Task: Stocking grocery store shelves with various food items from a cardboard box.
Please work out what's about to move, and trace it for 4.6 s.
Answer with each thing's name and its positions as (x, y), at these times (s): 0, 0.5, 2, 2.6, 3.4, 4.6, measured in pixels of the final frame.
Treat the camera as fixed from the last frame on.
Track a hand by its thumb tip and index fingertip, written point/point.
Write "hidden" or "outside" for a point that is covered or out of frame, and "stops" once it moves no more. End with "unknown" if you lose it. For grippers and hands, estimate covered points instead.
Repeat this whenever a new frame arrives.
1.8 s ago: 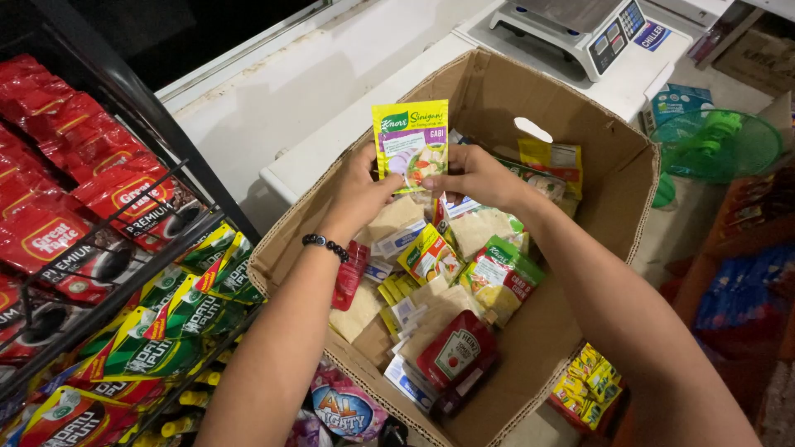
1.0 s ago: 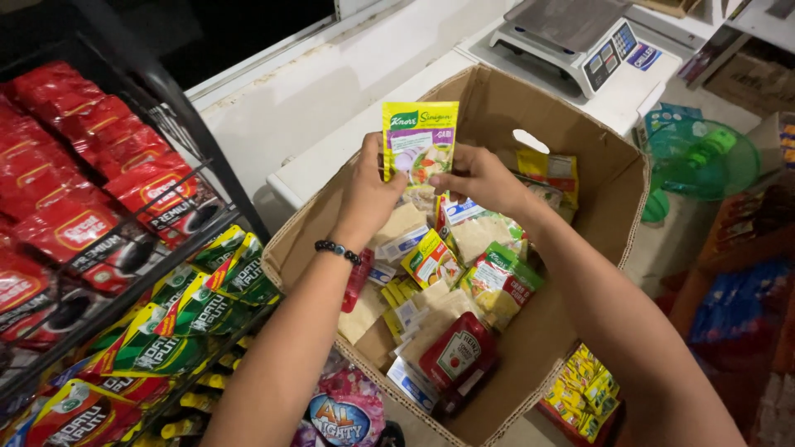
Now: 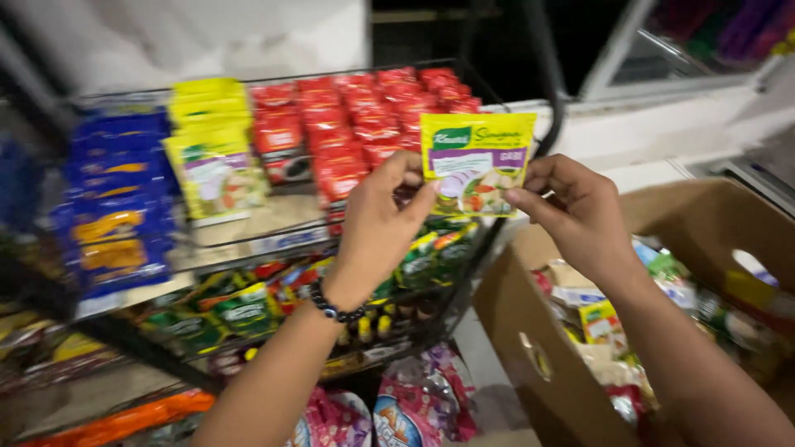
yellow Knorr Sinigang Gabi packet with purple band: (476, 164) (217, 165) (231, 190) (222, 198) stops
yellow Knorr Sinigang Miso packet with orange band: (602, 327) (602, 327) (602, 327) (602, 327) (602, 327) (627, 325)
left hand: (438, 185)/(430, 170) (189, 178)/(162, 167) (186, 185)/(189, 176) (176, 143)/(155, 130) (610, 294)/(599, 281) (595, 310)/(593, 307)
right hand: (513, 195)/(517, 183) (277, 174)/(290, 168) (270, 202)/(277, 192) (265, 182)/(274, 172) (640, 295)/(640, 286) (645, 320)/(634, 300)

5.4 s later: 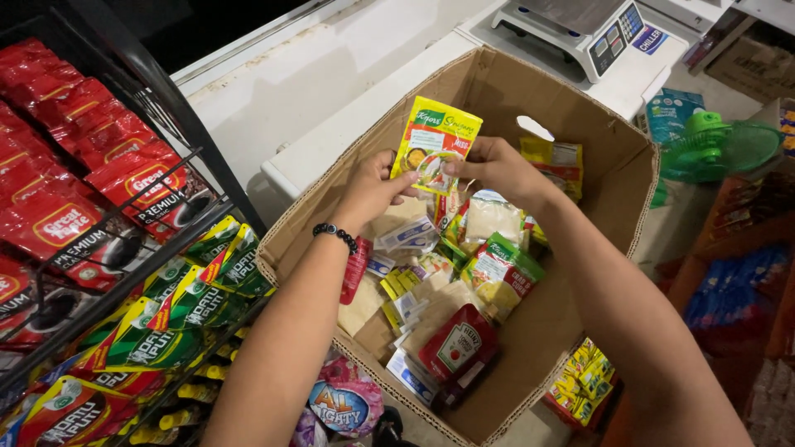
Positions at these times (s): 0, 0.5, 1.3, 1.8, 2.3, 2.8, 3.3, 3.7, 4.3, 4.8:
yellow Knorr Sinigang Miso packet with orange band: (436, 147) (426, 162) (341, 191) outside outside outside outside outside outside hidden
left hand: (416, 175)/(415, 167) (420, 173)/(421, 162) (297, 212)/(282, 199) outside outside outside outside outside outside outside
right hand: (447, 168)/(442, 165) (441, 158)/(435, 172) (394, 184)/(395, 178) (46, 335)/(53, 318) outside outside outside outside outside outside

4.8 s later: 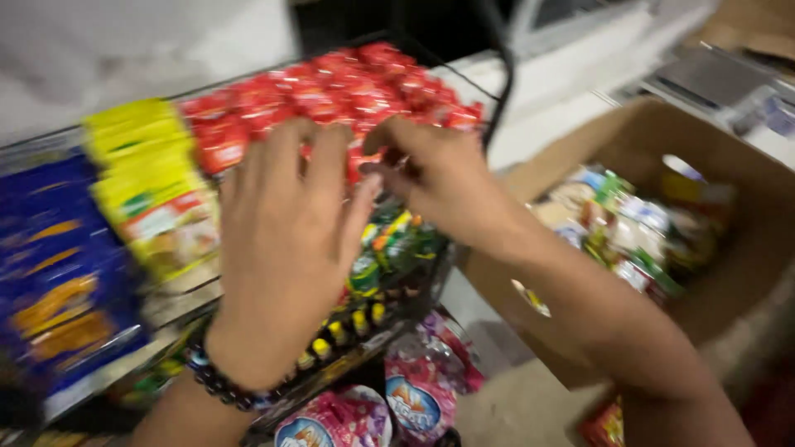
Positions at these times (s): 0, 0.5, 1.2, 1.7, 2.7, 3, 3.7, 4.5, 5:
yellow Knorr Sinigang Gabi packet with purple band: hidden hidden hidden hidden (598, 186) (613, 162) (614, 146) (624, 159) (634, 148)
left hand: (371, 182)/(337, 136) (592, 233)/(581, 217) (565, 241)/(560, 242) (547, 259)/(539, 253) (581, 191)/(574, 176) (602, 184)/(594, 178) (603, 167)/(597, 171) (617, 162)/(614, 161) (628, 157)/(620, 150)
right hand: (377, 169)/(376, 146) (612, 201)/(615, 193) (577, 265)/(559, 257) (566, 268)/(551, 265) (631, 164)/(624, 167) (650, 143)/(643, 146) (621, 171)/(609, 174) (628, 163)/(617, 159) (636, 180)/(622, 169)

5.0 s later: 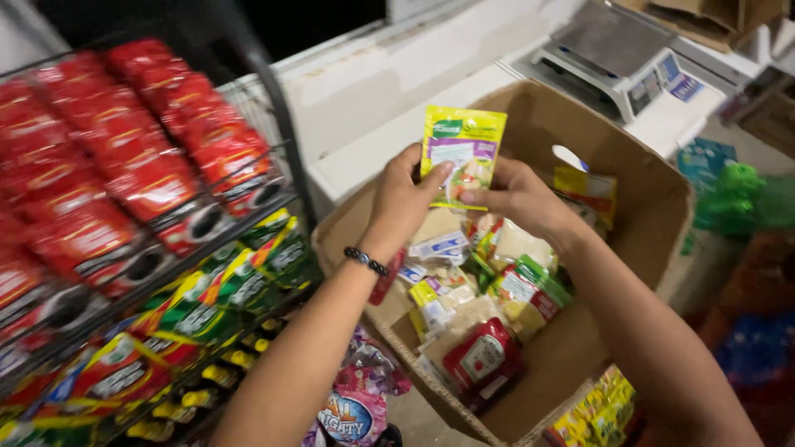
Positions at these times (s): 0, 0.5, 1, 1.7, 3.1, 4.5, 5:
yellow Knorr Sinigang Gabi packet with purple band: (461, 156) (358, 171) outside outside outside hidden hidden
left hand: (451, 169)/(448, 159) (355, 226)/(355, 199) outside outside outside unknown
right hand: (465, 195)/(455, 180) (401, 225)/(396, 224) (62, 301)/(62, 272) outside outside unknown

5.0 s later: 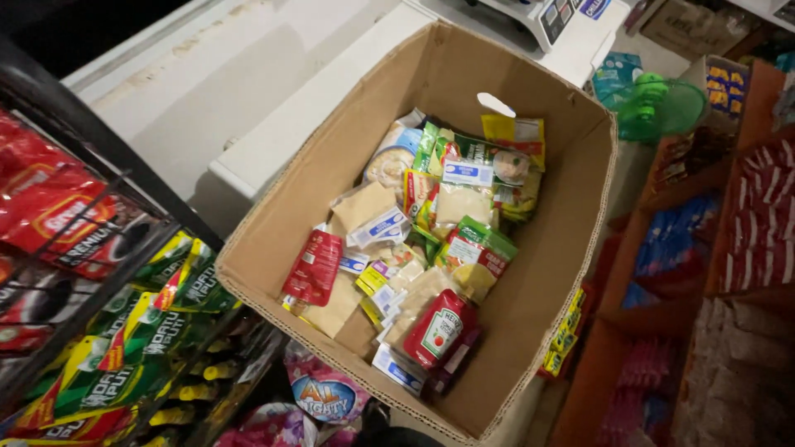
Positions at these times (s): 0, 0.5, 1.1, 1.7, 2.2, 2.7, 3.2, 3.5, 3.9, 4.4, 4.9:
yellow Knorr Sinigang Gabi packet with purple band: (389, 271) (389, 271) (380, 277) (383, 268) (358, 165) (351, 126) (354, 120) (344, 125) (340, 133) (350, 119) (343, 132)

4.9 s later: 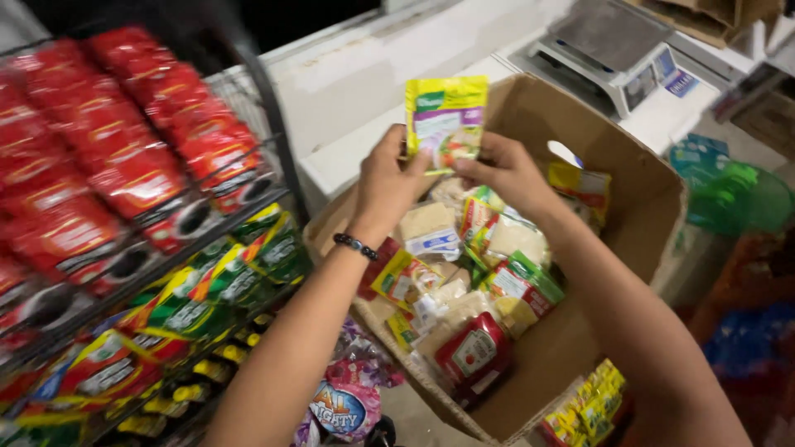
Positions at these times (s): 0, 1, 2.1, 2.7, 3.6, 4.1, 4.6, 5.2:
yellow Knorr Sinigang Gabi packet with purple band: (446, 124) outside outside outside hidden hidden hidden hidden
yellow Knorr Sinigang packet with red-orange band: (405, 278) (405, 278) (405, 278) (405, 278) (405, 278) (405, 278) (415, 290) (417, 274)
left hand: (429, 150)/(421, 139) outside outside outside outside (415, 296)/(404, 283) (406, 276)/(406, 265) (412, 275)/(411, 246)
right hand: (457, 167)/(450, 154) outside outside outside (14, 429)/(69, 384) (456, 304)/(451, 288) (434, 284)/(423, 262) (442, 273)/(432, 263)

